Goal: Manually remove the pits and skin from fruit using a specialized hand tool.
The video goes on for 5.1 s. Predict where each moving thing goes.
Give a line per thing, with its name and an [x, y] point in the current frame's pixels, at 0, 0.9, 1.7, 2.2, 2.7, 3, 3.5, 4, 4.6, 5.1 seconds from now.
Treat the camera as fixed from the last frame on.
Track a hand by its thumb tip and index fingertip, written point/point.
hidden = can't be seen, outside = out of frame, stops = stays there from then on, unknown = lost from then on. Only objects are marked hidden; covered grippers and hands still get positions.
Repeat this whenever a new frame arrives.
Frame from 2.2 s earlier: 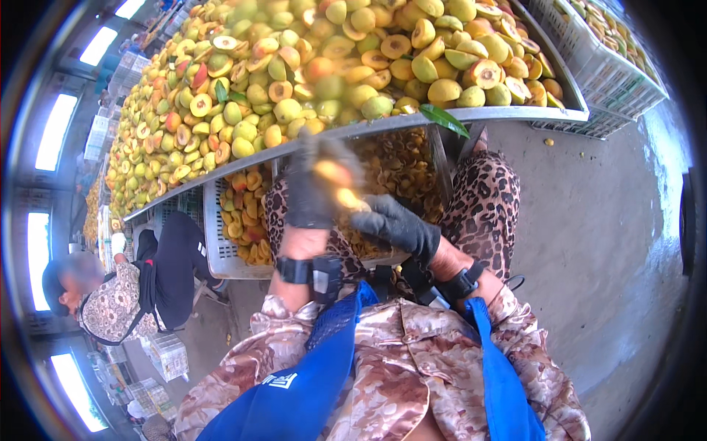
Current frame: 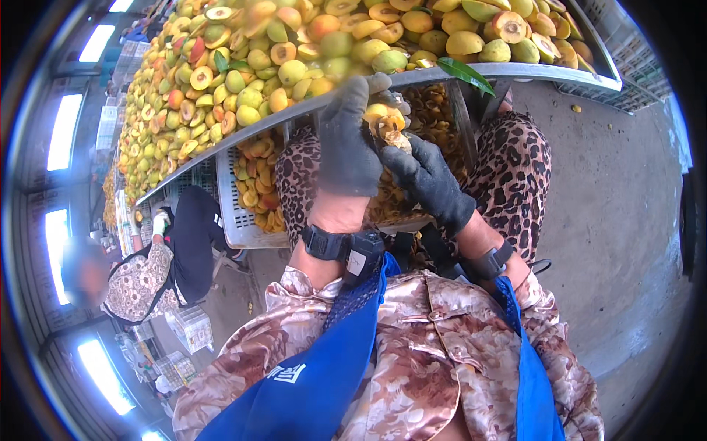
wooden-handled loop pitting tool: [398, 140] [414, 144] [382, 168] outside outside outside outside [362, 12] [467, 38] [460, 72]
yellow peach half: [383, 118] [421, 125] hidden hidden hidden hidden hidden hidden hidden hidden
left hand: [354, 83]/[382, 86] [426, 85]/[429, 93] [284, 50]/[256, 34] outside outside outside [355, 25]/[342, 9] [325, 19]/[317, 11] outside [418, 20]/outside
right hand: [385, 152]/[378, 151] [401, 171]/[392, 165] [386, 180]/[397, 172] outside outside outside [363, 3]/outside [366, 25]/[366, 2] [432, 31]/[448, 12] [474, 40]/[462, 42]

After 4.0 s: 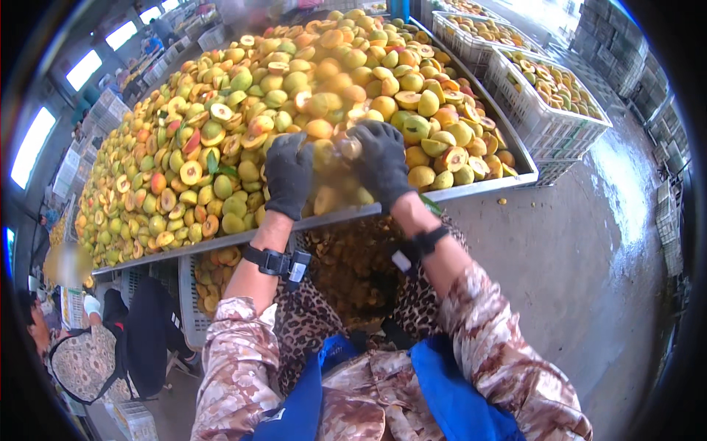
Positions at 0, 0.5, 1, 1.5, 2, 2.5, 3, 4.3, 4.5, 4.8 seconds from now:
wooden-handled loop pitting tool: [349, 147] [428, 175] [421, 203] [369, 217] [364, 248] [366, 248] [383, 244] [368, 246] [372, 239] [373, 233]
pale yellow peach half: hidden hidden [397, 156] [322, 238] [345, 237] [356, 226] [372, 231] [366, 225] [372, 219] [374, 216]
left hand: [318, 148]/[311, 138] [416, 118]/[422, 108] [396, 162]/[402, 135] [333, 247]/[317, 225] [349, 248]/[340, 230] [332, 202]/[355, 207] [353, 205]/[365, 208] [353, 201]/[369, 203] [347, 197]/[373, 201] [351, 190]/[378, 200]
right hand: [351, 159]/[354, 138] [403, 171]/[416, 155] [433, 178]/[424, 179] [359, 234]/[363, 227] [357, 260]/[354, 257] [356, 262]/[351, 257] [374, 274]/[376, 251] [363, 255]/[353, 263] [364, 250]/[356, 251] [366, 244]/[362, 254]

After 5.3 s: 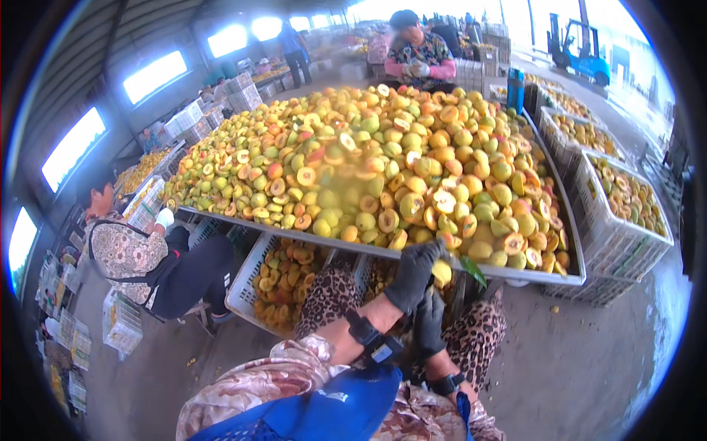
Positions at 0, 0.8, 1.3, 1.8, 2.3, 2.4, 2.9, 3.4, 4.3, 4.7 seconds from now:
wooden-handled loop pitting tool: [430, 287] [422, 281] [413, 284] [383, 304] [398, 293] [401, 291] [411, 288] [404, 284] [413, 286] [406, 294]
pale yellow peach half: [440, 272] [434, 264] [424, 266] [395, 288] hidden hidden hidden hidden hidden hidden
golden peach half: [388, 220] [388, 220] [388, 220] [388, 220] [388, 220] [388, 220] [376, 203] [392, 252] [413, 268] [417, 273]
left hand: [437, 240]/[448, 256] [422, 229]/[439, 255] [418, 226]/[431, 257] [392, 242]/[407, 276] [349, 216]/[347, 209] [372, 215]/[363, 206] [372, 202]/[372, 199] [377, 240]/[391, 238] [417, 270]/[418, 250] [412, 251]/[425, 265]
right hand: [422, 287]/[413, 288] [413, 285]/[406, 293] [407, 287]/[401, 298] [382, 307]/[376, 312] [382, 307]/[378, 298] [386, 305]/[381, 295] [390, 297]/[389, 290] [389, 291]/[390, 285] [391, 287]/[391, 285] [388, 290]/[385, 290]

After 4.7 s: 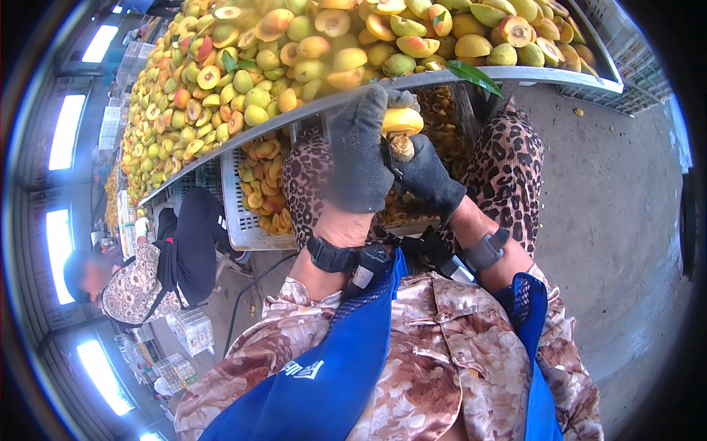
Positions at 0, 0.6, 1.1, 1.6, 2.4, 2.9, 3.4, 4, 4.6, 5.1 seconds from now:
wooden-handled loop pitting tool: [401, 147] [401, 153] [388, 169] [424, 118] [455, 100] [406, 149] [406, 145] [400, 139] [404, 160] hidden
golden peach half: [400, 121] [418, 126] [362, 134] hidden hidden hidden hidden hidden hidden hidden
yellow peach half: hidden hidden hidden hidden [401, 143] [381, 127] [388, 125] [388, 116] [405, 134] [398, 174]
left hand: [375, 91]/[408, 103] [405, 103]/[415, 108] [318, 90]/[358, 113] [390, 140]/[395, 140] [401, 149]/[402, 141] [367, 118]/[388, 106] [364, 111]/[386, 99] [359, 92]/[388, 89] [396, 100]/[406, 115] [379, 138]/[401, 155]
right hand: [373, 153]/[371, 151] [370, 169]/[363, 153] [383, 184]/[370, 170] [417, 137]/[422, 133] [429, 115]/[432, 115] [391, 165]/[391, 165] [394, 158]/[393, 158] [375, 149]/[375, 147] [379, 173]/[373, 168] [386, 199]/[373, 197]

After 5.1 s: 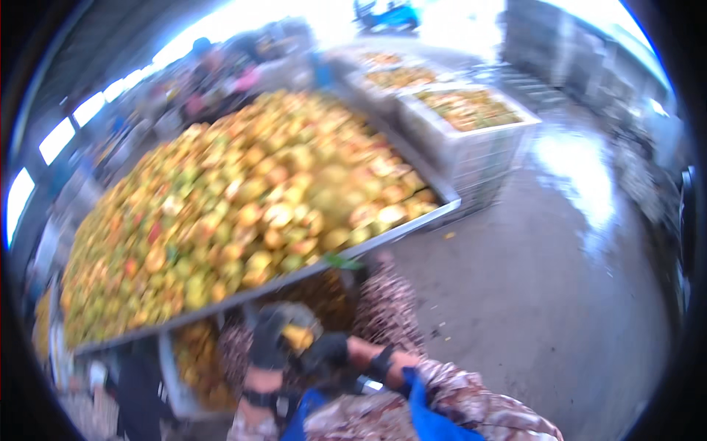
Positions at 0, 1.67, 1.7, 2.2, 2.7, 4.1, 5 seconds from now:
wooden-handled loop pitting tool: hidden [310, 303] [309, 301] [307, 310] [298, 318] [292, 341] [295, 312]
yellow peach half: hidden [288, 281] [292, 284] [290, 296] [289, 301] [244, 319] hidden
golden peach half: [253, 261] [253, 261] [253, 261] [253, 261] [253, 261] [253, 261] [262, 281]
left hand: [279, 315]/[295, 324] [267, 282]/[277, 267] [272, 284]/[279, 270] [285, 296]/[286, 285] [265, 280]/[287, 288] [238, 303]/[245, 305] [251, 270]/[261, 266]
right hand: [296, 358]/[287, 359] [293, 317]/[296, 314] [293, 317]/[297, 315] [297, 323]/[297, 324] [285, 337]/[279, 329] [293, 365]/[286, 362] [283, 328]/[285, 328]

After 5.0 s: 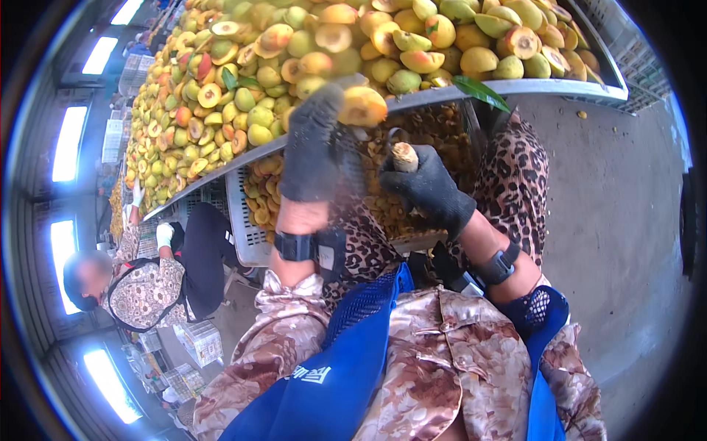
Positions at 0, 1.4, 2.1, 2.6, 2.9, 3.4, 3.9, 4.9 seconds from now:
wooden-handled loop pitting tool: [403, 155] [389, 198] [410, 142] [419, 134] [404, 156] [398, 152] [394, 156] [405, 170]
golden peach half: [361, 107] [390, 180] hidden hidden hidden hidden hidden hidden
red-blushed orange peach half: [337, 14] [337, 14] [334, 16] [380, 102] [366, 119] [389, 131] [385, 134] [401, 153]
left hand: [344, 90]/[361, 86] [378, 131]/[400, 165] [339, 24]/[339, 2] [386, 110]/[373, 82] [377, 125]/[369, 97] [360, 113]/[375, 103] [386, 127]/[372, 102] [373, 123]/[396, 119]
right hand: [382, 176]/[385, 176] [384, 230]/[378, 224] [389, 165]/[382, 164] [383, 152]/[380, 154] [381, 171]/[380, 167] [378, 166]/[376, 160] [369, 178]/[370, 172] [377, 184]/[373, 181]

